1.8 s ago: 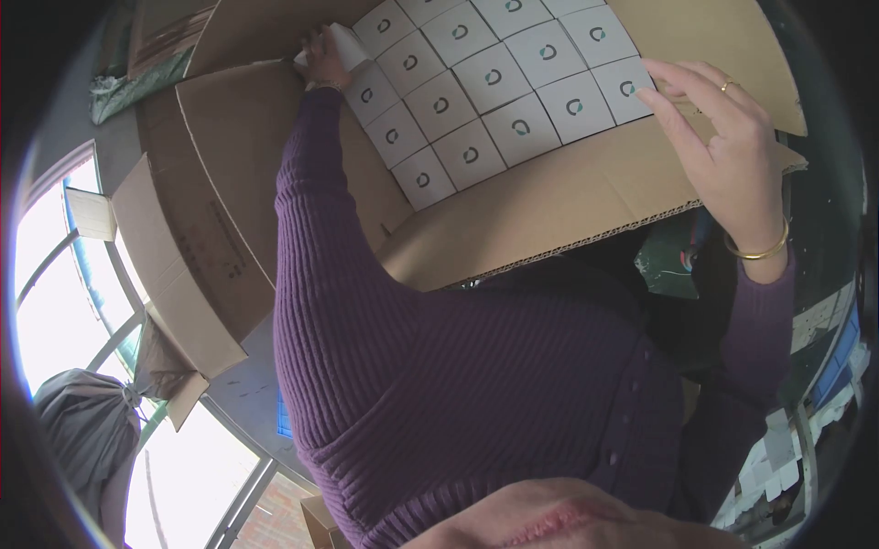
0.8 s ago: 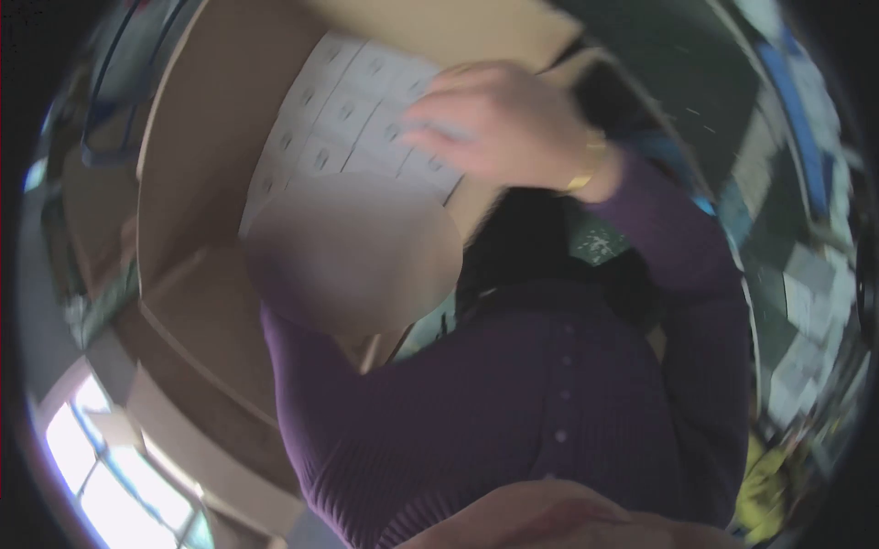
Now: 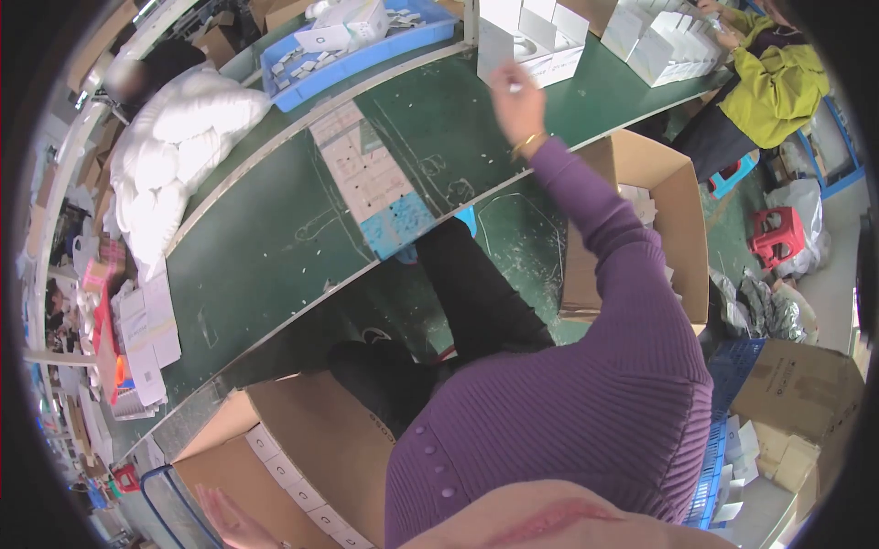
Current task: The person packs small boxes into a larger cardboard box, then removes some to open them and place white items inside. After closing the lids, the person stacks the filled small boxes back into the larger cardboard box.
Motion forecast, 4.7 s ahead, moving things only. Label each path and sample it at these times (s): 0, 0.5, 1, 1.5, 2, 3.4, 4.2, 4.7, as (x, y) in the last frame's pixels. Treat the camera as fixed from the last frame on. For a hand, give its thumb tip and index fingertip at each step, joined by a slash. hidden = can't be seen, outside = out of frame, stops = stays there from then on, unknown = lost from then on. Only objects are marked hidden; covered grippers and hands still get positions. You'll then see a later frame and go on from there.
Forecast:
small white box with flip lid: (505, 41) (505, 58) (407, 120) (390, 146) (349, 207) (355, 215) (331, 213) (307, 207)
small white box with flip lid: (554, 45) (550, 29) (470, 77) (458, 87) (447, 102) (447, 102) (447, 102) (430, 133)
left hand: (224, 497)/(207, 491) (248, 438)/(225, 424) (393, 225)/(358, 203) (352, 159)/(328, 138) (336, 231)/(303, 206) (353, 248)/(340, 231) (341, 239)/(345, 220) (338, 236)/(335, 212)
right hand: (466, 98)/(461, 93) (539, 40)/(550, 56) (449, 115)/(458, 111) (453, 139)/(450, 113) (368, 213)/(360, 199) (382, 221)/(382, 205) (412, 183)/(408, 168) (425, 154)/(438, 163)

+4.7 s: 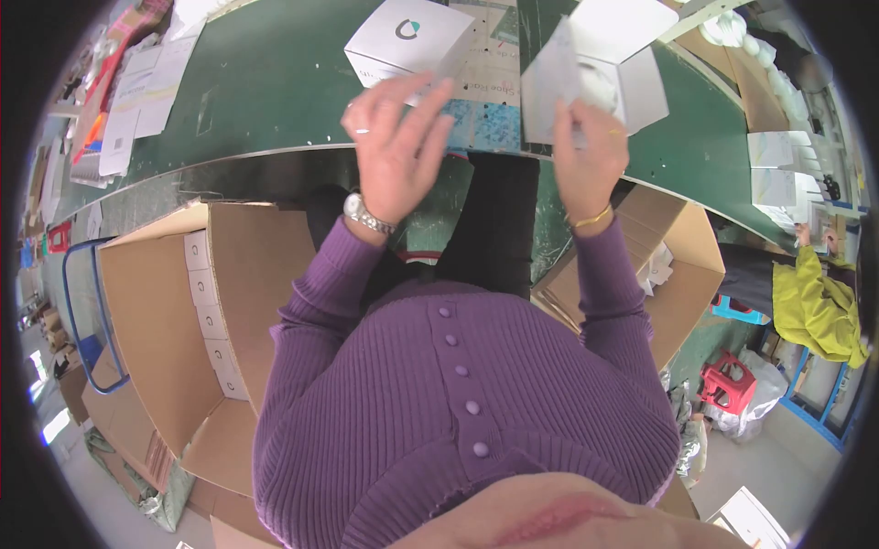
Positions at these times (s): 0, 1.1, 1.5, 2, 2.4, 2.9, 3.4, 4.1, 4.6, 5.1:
small white box with flip lid: (408, 44) (408, 44) (408, 44) (408, 44) (408, 44) (408, 44) (405, 59) (422, 59) (386, 52) (184, 302)
small white box with flip lid: (593, 88) (547, 112) (546, 115) (547, 120) (542, 121) (539, 114) (494, 72) (518, 74) (485, 64) (195, 244)
left hand: (422, 107)/(441, 81) (544, 143)/(550, 126) (543, 148)/(544, 121) (516, 147)/(508, 105) (508, 148)/(520, 132) (507, 131)/(511, 99) (415, 93)/(462, 10) (454, 91)/(501, 25) (434, 97)/(476, 15) unknown
right hand: (572, 100)/(573, 117) (645, 76)/(640, 55) (612, 130)/(604, 110) (572, 150)/(592, 130) (571, 154)/(583, 145) (544, 160)/(565, 140) (508, 115)/(523, 93) (498, 129)/(546, 96) (505, 130)/(552, 92) unknown

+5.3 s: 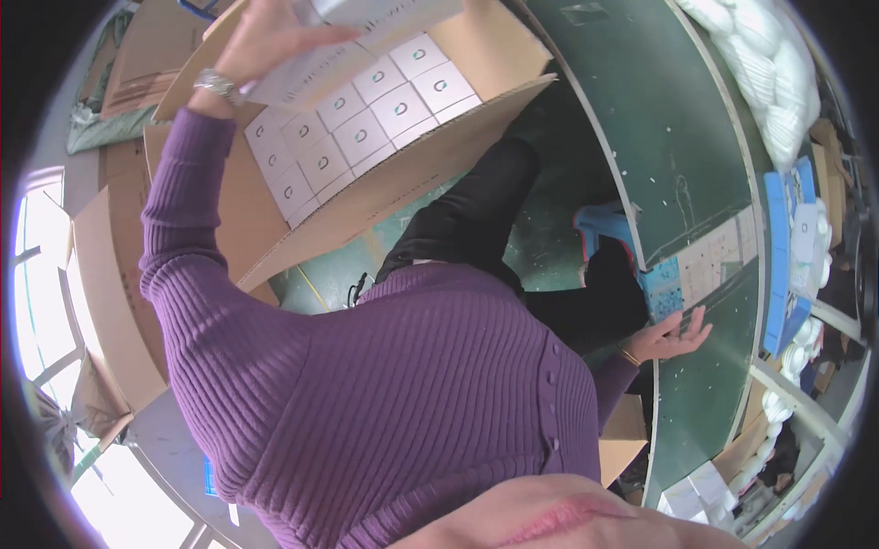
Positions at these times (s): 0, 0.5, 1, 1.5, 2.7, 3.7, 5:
small white box with flip lid: (305, 65) (425, 108) (446, 96) (452, 102) (461, 102) (457, 102) hidden
small white box with flip lid: (391, 16) (405, 56) (407, 57) (407, 57) (423, 55) (419, 62) hidden
left hand: (364, 21)/outside (426, 67)/(382, 75) (428, 76)/(397, 97) (441, 86)/(425, 101) (425, 59)/(404, 52) (464, 127)/(477, 94) (499, 25)/(522, 12)
right hand: (679, 310)/(709, 323) (675, 300)/(703, 310) (674, 298)/(690, 296) (671, 291)/(683, 287) (669, 289)/(677, 285) (670, 286)/(678, 283) (668, 283)/(676, 292)

